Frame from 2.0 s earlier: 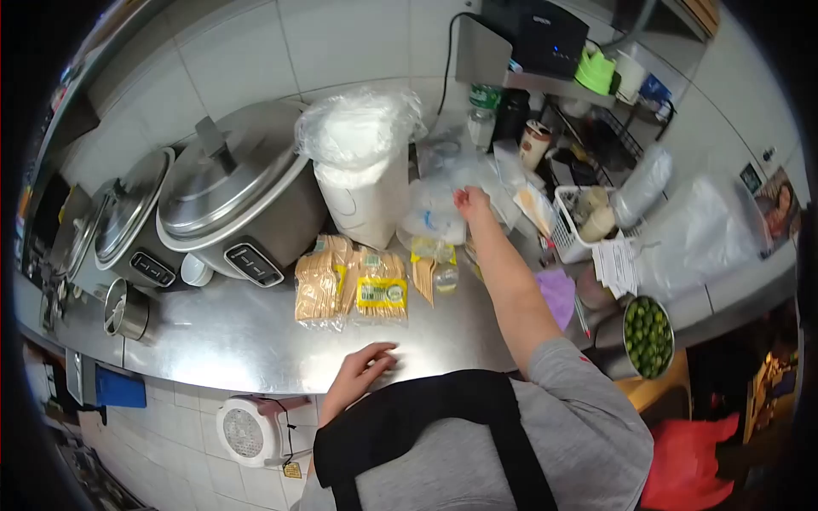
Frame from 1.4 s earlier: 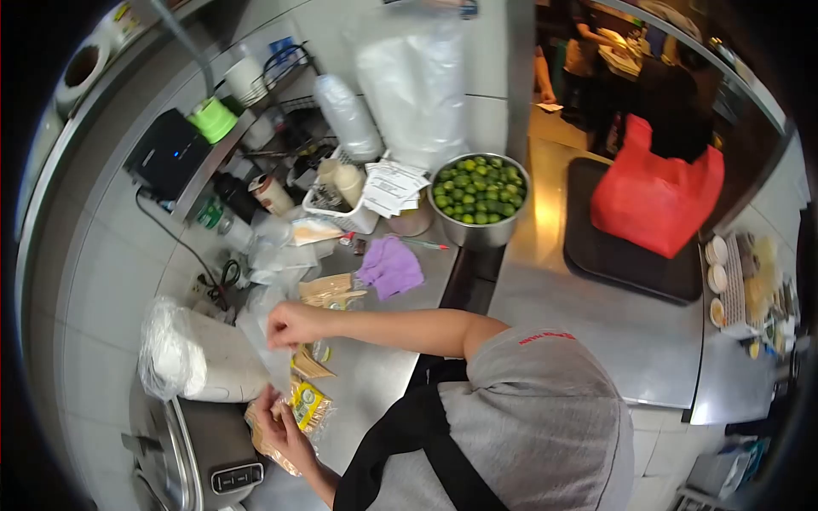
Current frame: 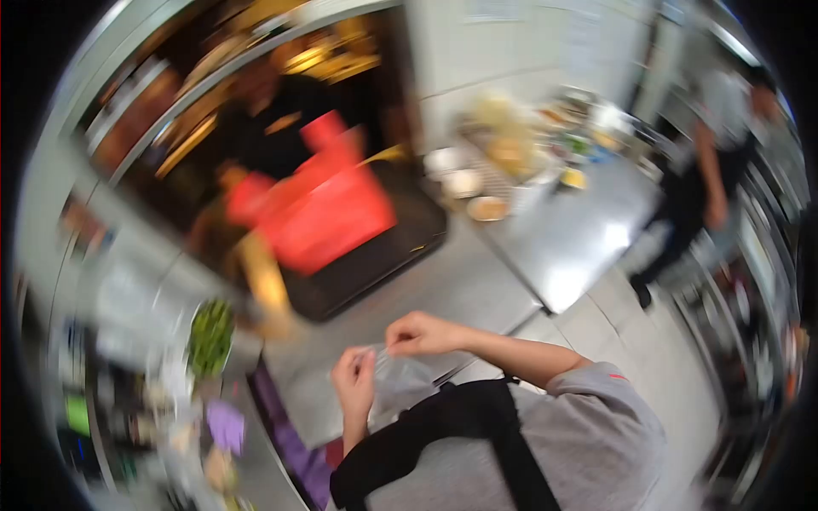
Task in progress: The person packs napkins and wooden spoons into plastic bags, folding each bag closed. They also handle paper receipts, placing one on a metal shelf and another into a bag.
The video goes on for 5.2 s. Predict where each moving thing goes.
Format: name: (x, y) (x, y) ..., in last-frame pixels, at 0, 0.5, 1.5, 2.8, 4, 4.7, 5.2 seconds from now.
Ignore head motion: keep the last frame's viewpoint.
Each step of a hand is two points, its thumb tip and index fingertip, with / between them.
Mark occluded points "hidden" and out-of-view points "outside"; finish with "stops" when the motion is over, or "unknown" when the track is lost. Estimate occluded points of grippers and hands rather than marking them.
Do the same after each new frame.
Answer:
clear plastic bag: (399, 381) (487, 384) (417, 341) outside outside outside outside
left hand: (370, 350)/(370, 357) (494, 357)/(489, 359) (416, 319)/(413, 319) outside outside outside outside
right hand: (393, 353)/(398, 351) (504, 384)/(502, 391) (461, 328)/(461, 344) unknown

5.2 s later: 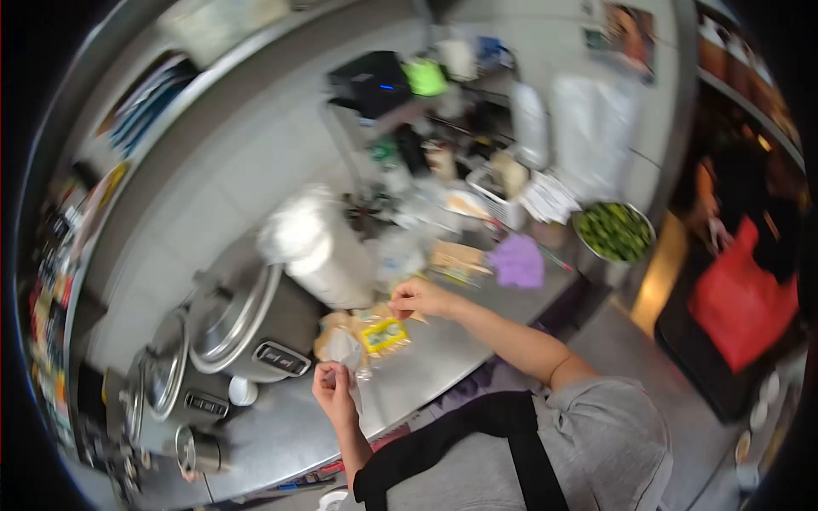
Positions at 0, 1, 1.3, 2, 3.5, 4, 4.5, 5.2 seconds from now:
clear plastic bag: (358, 345) (554, 340) (555, 354) (382, 400) (478, 299) (466, 289) (338, 312) (325, 349)
left hand: (344, 365)/(343, 370) (512, 339)/(511, 337) (523, 341)/(523, 339) (389, 382)/(388, 384) (454, 291)/(466, 283) (428, 288)/(450, 276) (382, 362)/(393, 321) (342, 373)/(317, 346)
right hand: (390, 301)/(395, 310) (527, 340)/(519, 331) (544, 351)/(544, 350) (416, 369)/(422, 368) (507, 287)/(506, 273) (496, 315)/(505, 302) (459, 348)/(433, 320) (427, 329)/(426, 326)

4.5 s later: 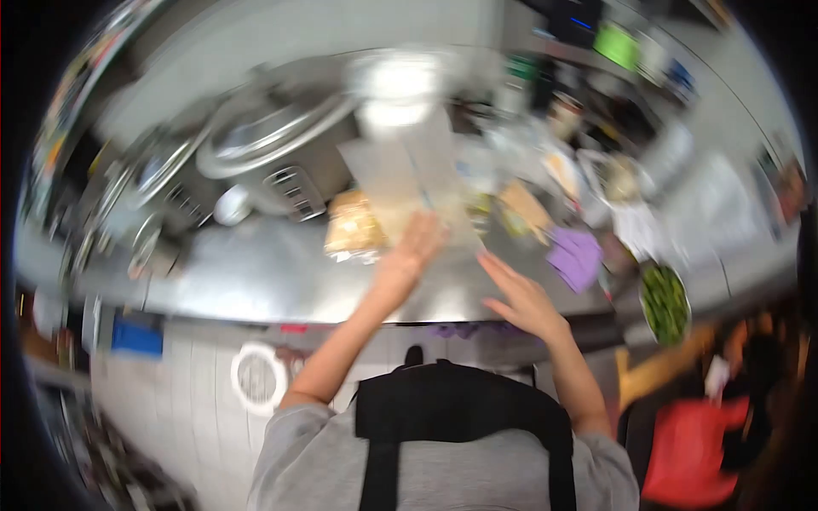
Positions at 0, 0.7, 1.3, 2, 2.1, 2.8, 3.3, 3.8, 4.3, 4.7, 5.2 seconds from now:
clear plastic bag: (409, 185) (383, 222) (502, 183) (492, 230) (491, 231) (491, 231) (491, 231) (491, 231) (491, 231) (491, 231) (496, 236)
white paper napkin: hidden hidden hidden hidden hidden hidden hidden hidden hidden (444, 60) (591, 270)
left hand: (405, 261)/(446, 229) (365, 253)/(362, 209) (497, 240)/(523, 216) (463, 288)/(489, 282) (455, 293)/(478, 288) (391, 275)/(402, 261) (387, 274)/(397, 260) (392, 276)/(404, 265) (381, 286)/(391, 273) (386, 257)/(392, 240) (475, 288)/(480, 284)
right hand: (492, 300)/(489, 257) (465, 256)/(464, 252) (540, 326)/(543, 323) (534, 255)/(535, 261) (536, 239)/(537, 243) (413, 77)/(408, 74) (412, 74)/(412, 72) (409, 75)/(409, 72) (411, 71)/(408, 70) (469, 70)/(481, 58) (593, 293)/(602, 277)

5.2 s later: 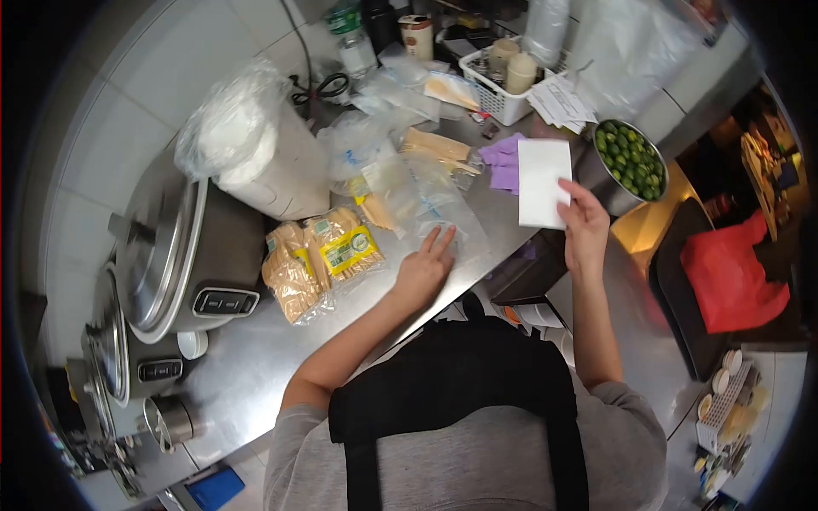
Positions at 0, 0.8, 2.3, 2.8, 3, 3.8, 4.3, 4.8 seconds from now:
clear plastic bag: (426, 208) (471, 220) (325, 342) (323, 337) (320, 335) (326, 328) (331, 327) (330, 323)
white paper napkin: (544, 183) (460, 213) (309, 351) stops
large steel rice cooker lid: (156, 249) (156, 249) (156, 249) (150, 261) (153, 252) (153, 250) (125, 208) (150, 251)
left hand: (441, 267)/(443, 260) (493, 282)/(522, 252) (311, 372)/(301, 365) stops
right hand: (561, 206)/(560, 183) (490, 221)/(482, 208) (330, 349)/(311, 343) (119, 248)/(105, 239) (126, 232)/(116, 225) (126, 227)/(116, 221) (112, 185)/(102, 171) (125, 225)/(108, 218)

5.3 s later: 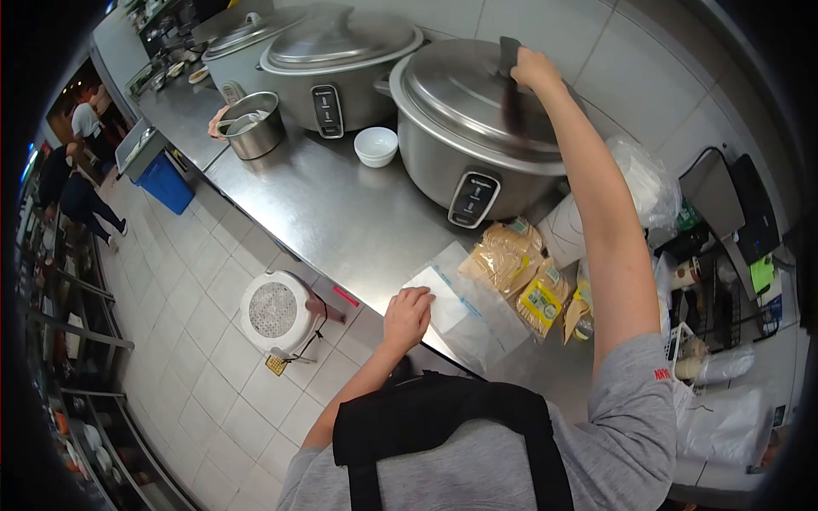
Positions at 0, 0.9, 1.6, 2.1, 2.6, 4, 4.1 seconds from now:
clear plastic bag: (465, 307) (458, 309) (458, 309) (458, 309) (458, 309) (451, 308) (448, 304)
wooden spoon: hidden hidden (573, 366) (539, 376) (516, 360) (535, 387) (523, 382)
left hand: (429, 307)/(432, 298) (461, 333)/(468, 321) (562, 359)/(562, 357) (556, 360)/(559, 353) (519, 325)/(530, 320) (506, 363)/(533, 336) (492, 351)/(513, 333)
right hand: (521, 70)/(521, 60) (647, 341)/(641, 350) (563, 396)/(559, 398) (612, 364)/(616, 364) (609, 372)/(613, 365) (546, 409)/(538, 408) (537, 403)/(528, 404)

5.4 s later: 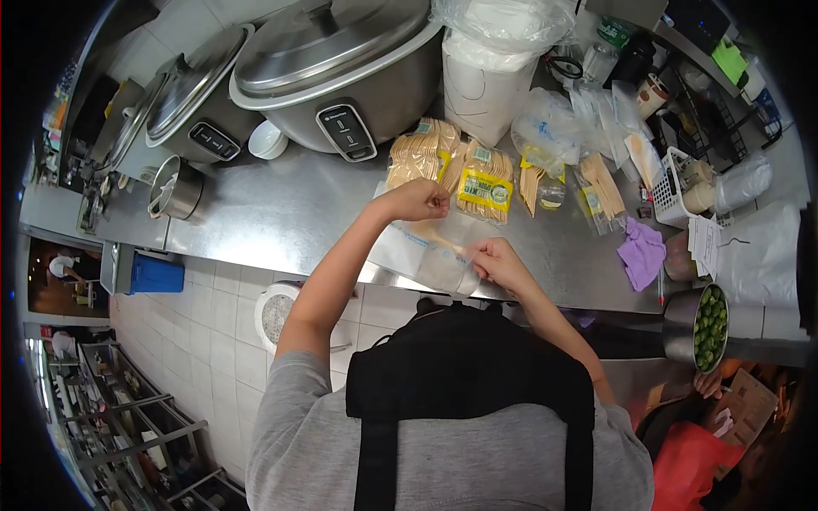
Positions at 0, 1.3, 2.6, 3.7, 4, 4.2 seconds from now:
clear plastic bag: (432, 253) (525, 224) (522, 253) (531, 242) (527, 244) (512, 256)
white paper napkin: (396, 252) hidden (497, 244) (490, 231) (492, 234) hidden
wooden spoon: (442, 240) hidden hidden hidden hidden (519, 264)
wooden fork: (442, 240) hidden hidden hidden hidden (519, 264)
left hand: (442, 213)/(441, 209) (467, 215)/(467, 210) (508, 275)/(525, 247) (523, 252)/(536, 226) (525, 246)/(537, 225) (511, 262)/(506, 261)
right hand: (470, 253)/(463, 259) (611, 217)/(613, 219) (582, 246)/(583, 253) (590, 241)/(588, 247) (559, 245)/(569, 229) (556, 252)/(560, 246)

